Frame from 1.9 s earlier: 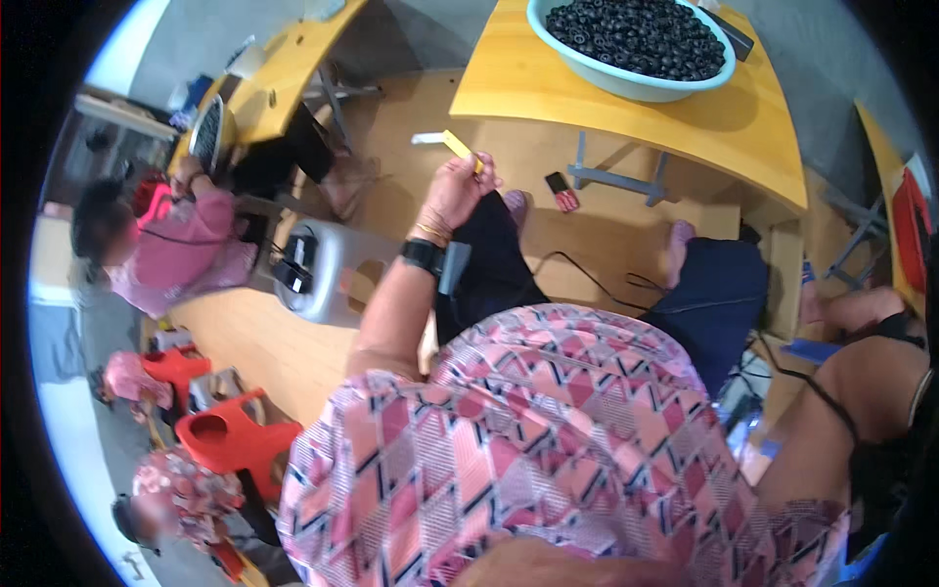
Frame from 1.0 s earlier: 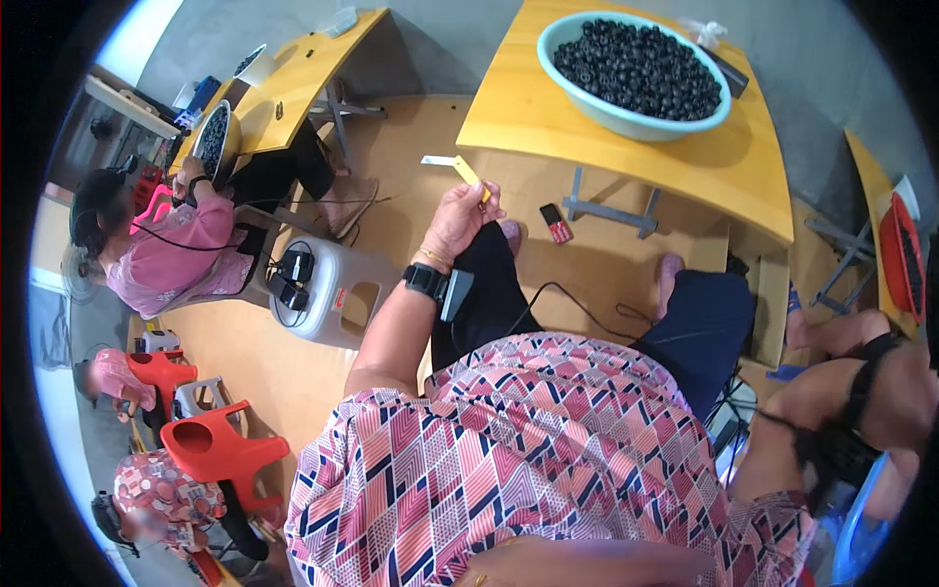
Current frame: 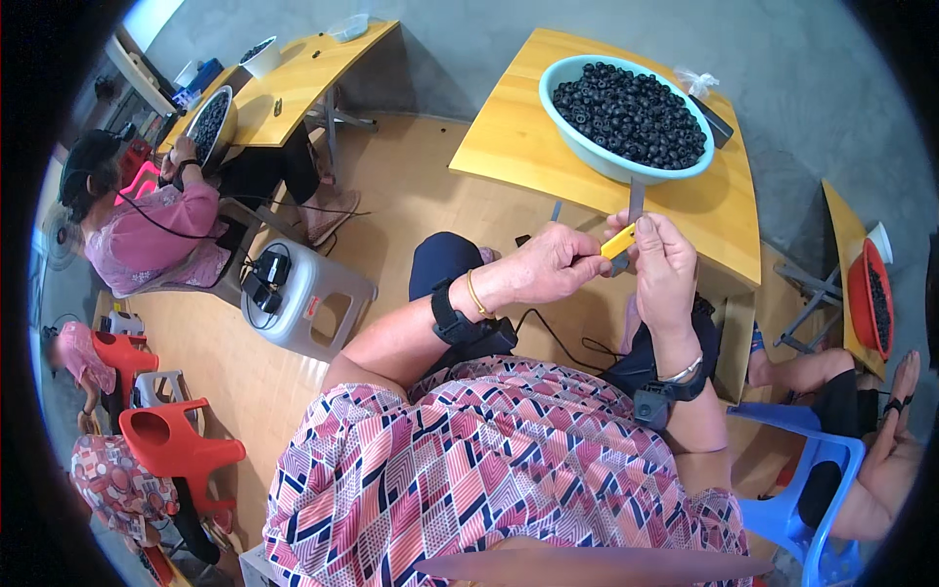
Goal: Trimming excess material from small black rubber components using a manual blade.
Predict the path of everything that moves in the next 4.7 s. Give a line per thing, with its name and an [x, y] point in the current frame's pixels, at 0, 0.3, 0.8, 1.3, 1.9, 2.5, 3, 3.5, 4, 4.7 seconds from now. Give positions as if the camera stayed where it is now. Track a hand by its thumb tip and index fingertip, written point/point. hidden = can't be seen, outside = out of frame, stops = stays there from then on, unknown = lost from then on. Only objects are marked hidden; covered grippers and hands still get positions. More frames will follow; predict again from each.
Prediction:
yellow folding knife: [622, 239] [623, 245] [644, 229] [727, 209] [726, 203] [716, 211] [704, 226] [697, 224] [682, 233] hidden
small black rubber cap: hidden hidden hidden hidden [606, 132] [656, 187] [667, 199] [652, 182] [658, 191] [660, 196]
left hand: [601, 269]/[600, 278] [599, 270]/[595, 277] [621, 256]/[620, 261] [627, 173]/[627, 159] [605, 140]/[612, 136] [643, 182]/[666, 178] [654, 198]/[672, 197] [639, 173]/[665, 180] [642, 181]/[669, 187] [646, 189]/[670, 190]
right hand: [642, 223]/[616, 218] [638, 226]/[620, 230] [674, 217]/[649, 211] [748, 197]/[727, 186] [737, 193]/[716, 187] [681, 204]/[692, 184] [664, 212]/[679, 196] [713, 204]/[682, 199] [684, 210]/[662, 227] unknown

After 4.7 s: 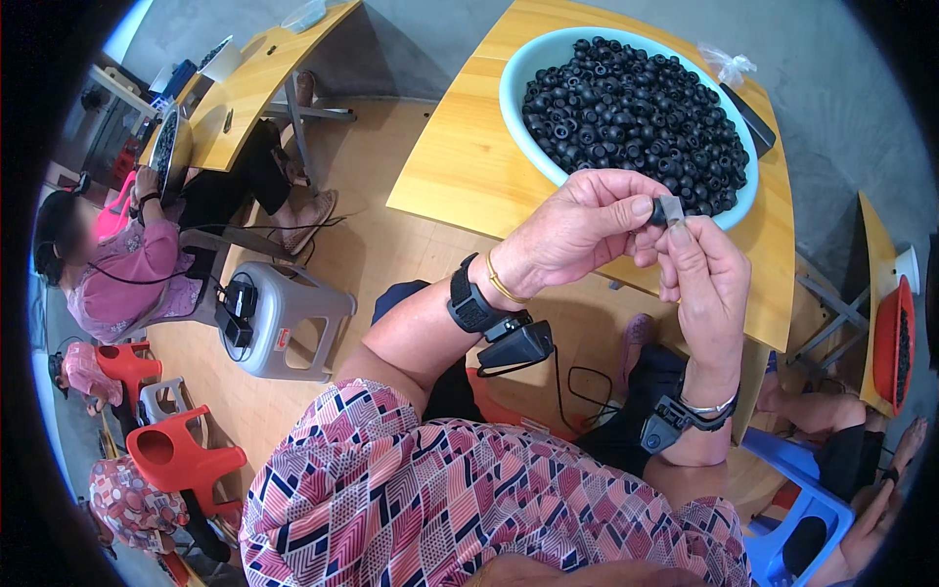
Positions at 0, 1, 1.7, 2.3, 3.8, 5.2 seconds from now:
yellow folding knife: hidden [670, 238] [676, 247] [666, 234] [690, 260] [790, 367]
left hand: [643, 205]/[670, 202] [640, 211]/[665, 212] [636, 203]/[661, 202] [640, 207]/[666, 209] [644, 217]/[663, 223] [592, 156]/[576, 148]

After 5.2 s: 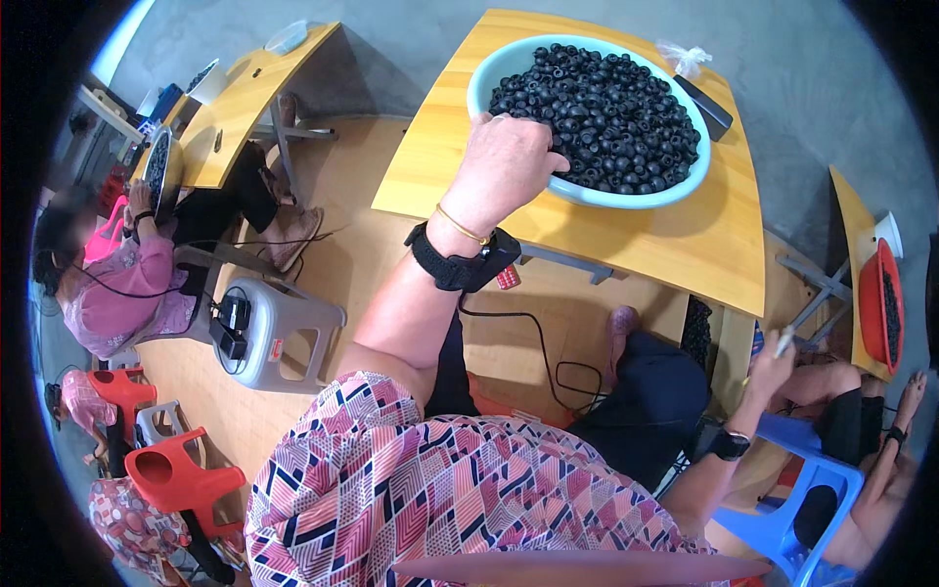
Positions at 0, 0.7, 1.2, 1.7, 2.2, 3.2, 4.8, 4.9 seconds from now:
yellow folding knife: [779, 349] [723, 227] [660, 221] [660, 224] [650, 228] [643, 241] [645, 233] [645, 233]
small black rubber cap: hidden hidden [584, 152] [589, 177] [616, 211] [615, 194] [615, 208] [615, 208]
left hand: [553, 158]/[538, 153] [548, 165]/[544, 153] [564, 152]/[594, 134] [569, 159]/[592, 167] [601, 195]/[622, 203] [601, 190]/[618, 188] [596, 197]/[622, 198] [598, 197]/[623, 199]
right hand: [779, 340]/[784, 336] [740, 193]/[726, 160] [647, 207]/[642, 194] [619, 218]/[633, 195] [614, 222]/[624, 195] [612, 218]/[619, 204] [609, 220]/[623, 188] [610, 220]/[623, 189]

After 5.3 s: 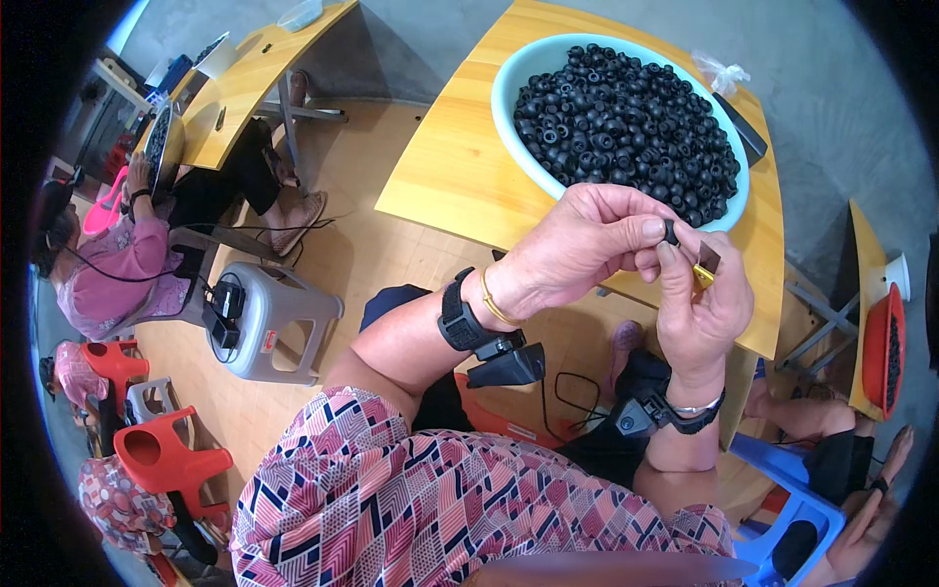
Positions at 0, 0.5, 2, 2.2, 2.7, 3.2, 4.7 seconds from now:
yellow folding knife: [703, 274] [695, 276] [683, 242] [678, 242] [668, 248] [718, 268] [697, 276]
left hand: [653, 227]/[674, 224] [655, 223]/[676, 218] [649, 218]/[673, 215] [648, 217]/[672, 214] [645, 224]/[662, 222] [638, 214]/[665, 218] [649, 228]/[670, 226]
right hand: [667, 246]/[679, 231] [662, 251]/[680, 236] [681, 241]/[665, 255] [681, 243]/[659, 255] [669, 252]/[655, 267] [679, 260]/[684, 248] [658, 252]/[673, 238]

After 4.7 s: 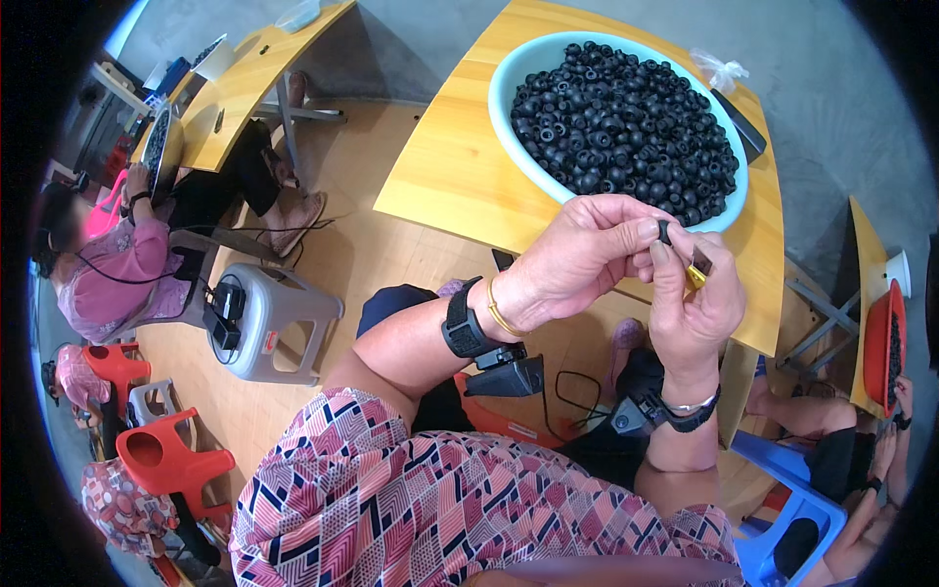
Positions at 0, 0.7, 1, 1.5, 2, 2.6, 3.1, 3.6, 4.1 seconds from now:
yellow folding knife: [695, 274] [701, 270] [707, 281] [684, 290] [757, 369] [783, 404] [783, 357] [719, 246] [717, 255]
small black rubber cap: [665, 232] [667, 237] [669, 242] [663, 224] [707, 263] hidden hidden hidden hidden
small black rubber cap: hidden hidden hidden hidden hidden hidden hidden [636, 174] [652, 206]
left hand: [646, 227]/[668, 224] [650, 223]/[676, 231] [649, 232]/[671, 239] [640, 219]/[665, 226] [678, 256]/[689, 269] [621, 176]/[624, 156] [626, 187]/[636, 178] [627, 173]/[649, 167] [635, 186]/[661, 189]
right hand: [655, 251]/[670, 236] [663, 248]/[684, 217] [656, 260]/[677, 230] [648, 262]/[668, 249] [708, 273]/[722, 252] [786, 389]/[790, 387] [808, 337]/[799, 311] [733, 232]/[709, 223] [674, 241]/[695, 215]

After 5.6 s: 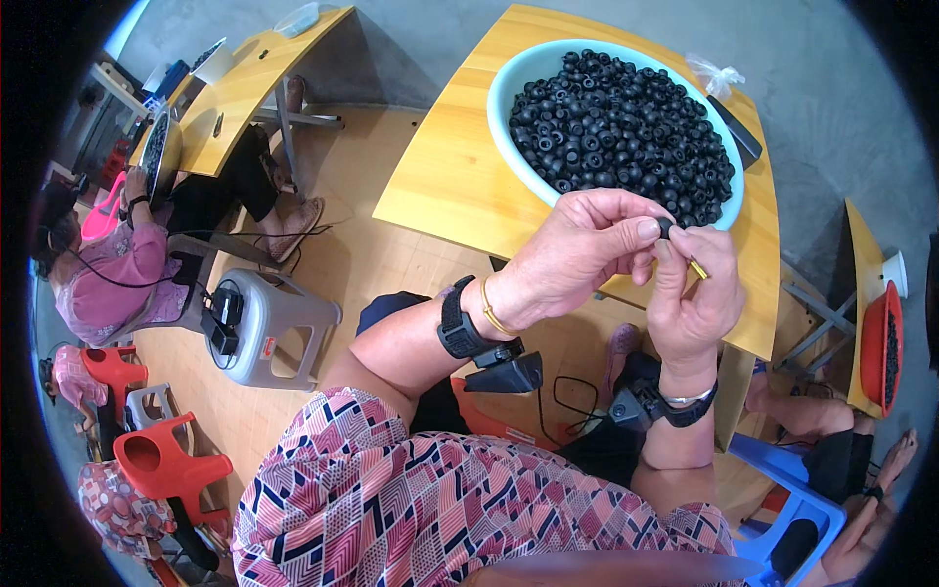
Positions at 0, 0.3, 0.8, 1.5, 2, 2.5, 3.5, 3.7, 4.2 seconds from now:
yellow folding knife: [698, 270] [715, 258] [675, 266] [670, 252] [663, 249] [659, 250] [692, 268] [689, 275] [678, 281]
small black rubber cap: [663, 227] [655, 218] [648, 220] [649, 226] [645, 227] [643, 229] [658, 234] stops
left hand: [648, 226]/[666, 222] [639, 215]/[663, 212] [629, 215]/[663, 213] [634, 220]/[661, 216] [631, 219]/[657, 216] [634, 221]/[656, 219] [649, 231]/[668, 235] [644, 232]/[662, 230] [637, 227]/[659, 220]
right hand: [662, 243]/[676, 237] [702, 245]/[701, 230] [680, 246]/[657, 256] [673, 247]/[652, 263] [660, 250]/[641, 260] [658, 250]/[641, 273] [659, 246]/[672, 227] [657, 247]/[665, 239] [650, 254]/[661, 243]

